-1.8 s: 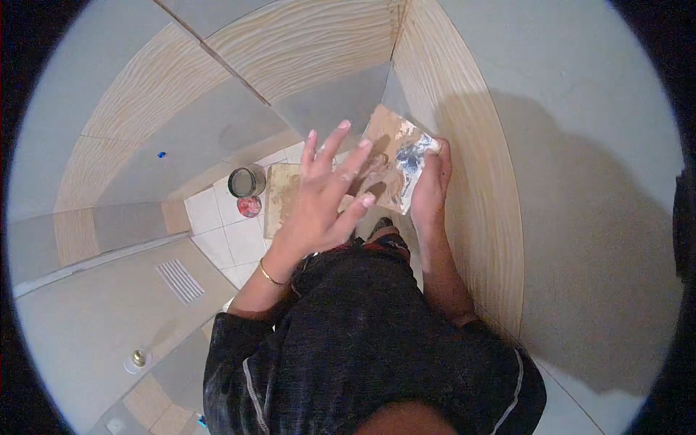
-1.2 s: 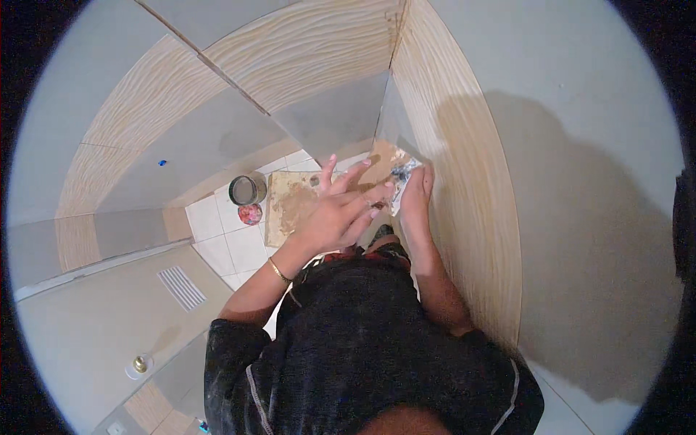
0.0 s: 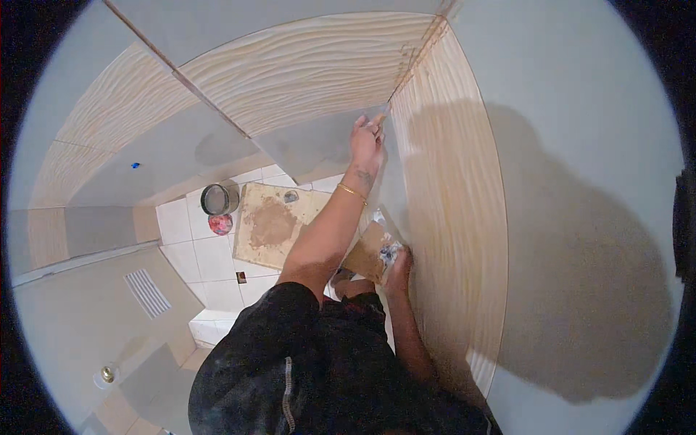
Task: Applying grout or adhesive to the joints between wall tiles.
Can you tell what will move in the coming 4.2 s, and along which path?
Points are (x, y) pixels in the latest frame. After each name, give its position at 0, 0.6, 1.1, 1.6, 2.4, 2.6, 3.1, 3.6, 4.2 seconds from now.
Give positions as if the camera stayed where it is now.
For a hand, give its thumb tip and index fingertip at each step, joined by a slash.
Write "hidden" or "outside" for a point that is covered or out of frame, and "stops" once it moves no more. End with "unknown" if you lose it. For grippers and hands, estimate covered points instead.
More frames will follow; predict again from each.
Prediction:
wide grout-covered scraper: (374, 250) (384, 260) (362, 274) (358, 305) (359, 314) (358, 312) (359, 311) stops
left hand: (376, 126)/(364, 114) (389, 127)/(375, 111) (384, 133)/(390, 117) (388, 127)/(394, 116) (388, 118)/(390, 101) (371, 136)/(375, 123) (386, 127)/(388, 118) (378, 113)/(384, 101) (385, 132)/(389, 124)
right hand: (400, 246)/(392, 241) (402, 251)/(394, 243) (393, 260)/(383, 256) (375, 296)/(372, 299) (377, 306)/(372, 309) (376, 305)/(371, 306) (377, 303)/(375, 304) (377, 303)/(376, 304) (380, 300)/(377, 295)

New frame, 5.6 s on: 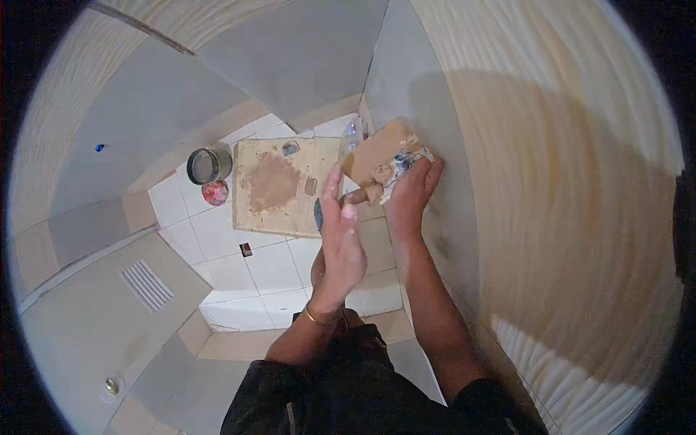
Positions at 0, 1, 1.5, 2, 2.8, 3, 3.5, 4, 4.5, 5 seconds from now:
wide grout-covered scraper: (385, 160) (383, 229) (379, 233) (379, 227) (396, 173) (396, 173) (394, 172) (377, 221) (379, 219) (381, 216)
left hand: (349, 207)/(331, 170) (378, 9)/outside outside outside (349, 177)/(346, 122) (358, 195)/(354, 132) (337, 182)/(362, 142) outside outside (349, 46)/(335, 3)
right hand: (419, 162)/(422, 153) (405, 223)/(405, 222) (404, 228)/(403, 223) (405, 225)/(402, 220) (435, 166)/(427, 152) (434, 157)/(422, 150) (430, 170)/(429, 159) (408, 212)/(402, 203) (411, 213)/(405, 204) (413, 205)/(407, 196)

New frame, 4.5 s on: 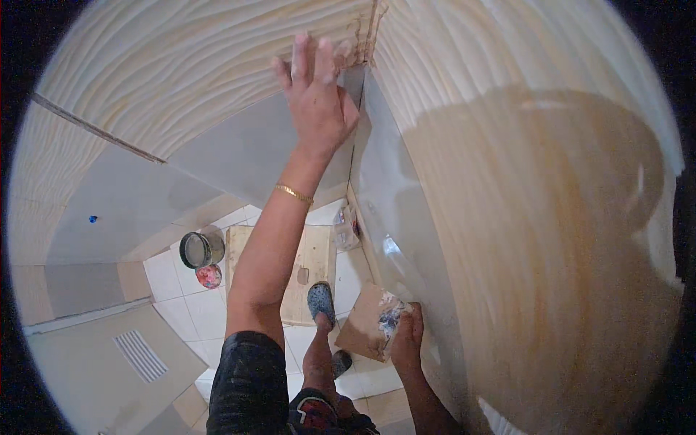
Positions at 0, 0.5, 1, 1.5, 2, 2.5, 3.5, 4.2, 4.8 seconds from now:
wide grout-covered scraper: (371, 322) (372, 320) (372, 285) (371, 283) (391, 282) (364, 318) (363, 322) (360, 321) (356, 325)
left hand: (346, 85)/(340, 39) (323, 152)/(302, 104) (319, 334)/(301, 259) (326, 355)/(347, 294) (310, 190)/(345, 173) (367, 116)/(348, 64) (363, 104)/(378, 52) (427, 53)/outside (406, 66)/(434, 17)
right hand: (404, 314)/(397, 304) (404, 307)/(398, 297) (413, 271)/(399, 262) (407, 269)/(394, 262) (415, 300)/(408, 303) (399, 320)/(395, 317) (395, 325)/(390, 321) (393, 321)/(386, 323) (383, 327)/(380, 326)

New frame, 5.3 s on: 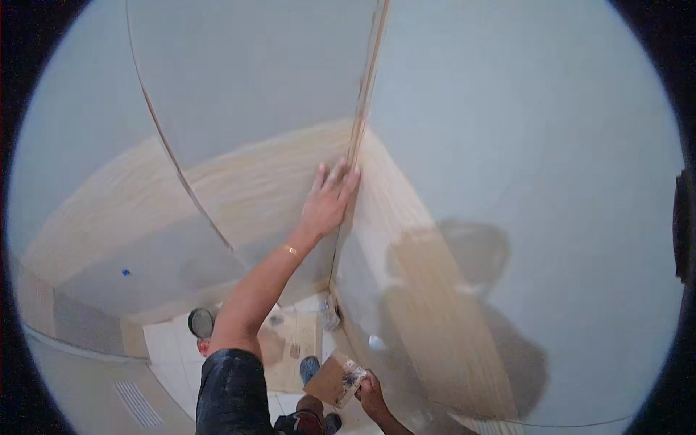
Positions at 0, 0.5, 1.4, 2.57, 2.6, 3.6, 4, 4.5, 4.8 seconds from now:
wide grout-covered scraper: (335, 380) (346, 332) (341, 290) (330, 292) (332, 293) (342, 291) (332, 294) stops
left hand: (341, 195)/(356, 164) (356, 66)/(372, 21) (258, 324)/(245, 250) (244, 363)/(237, 269) (237, 358)/(228, 263) unknown
right hand: (359, 378)/(356, 377) (378, 328)/(371, 329) (390, 265)/(373, 260) (384, 263)/(356, 263) (387, 263)/(360, 263) (383, 264)/(356, 266) (385, 266)/(362, 266) (380, 278)/(361, 269) (382, 279)/(365, 274)

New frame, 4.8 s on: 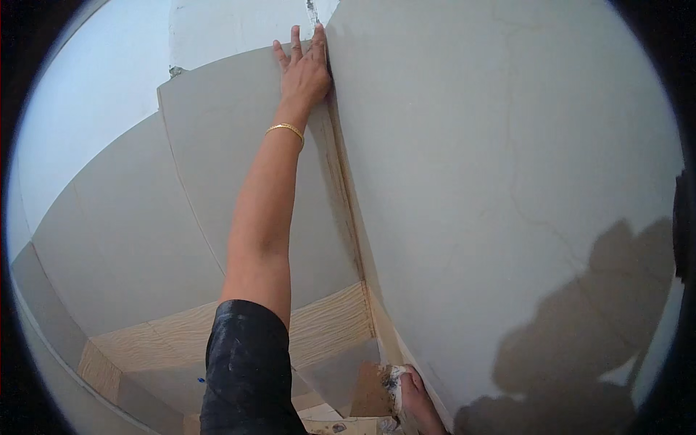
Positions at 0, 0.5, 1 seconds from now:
left hand: (318, 58)/(318, 24) (300, 64)/(290, 26) (314, 96)/(319, 57)

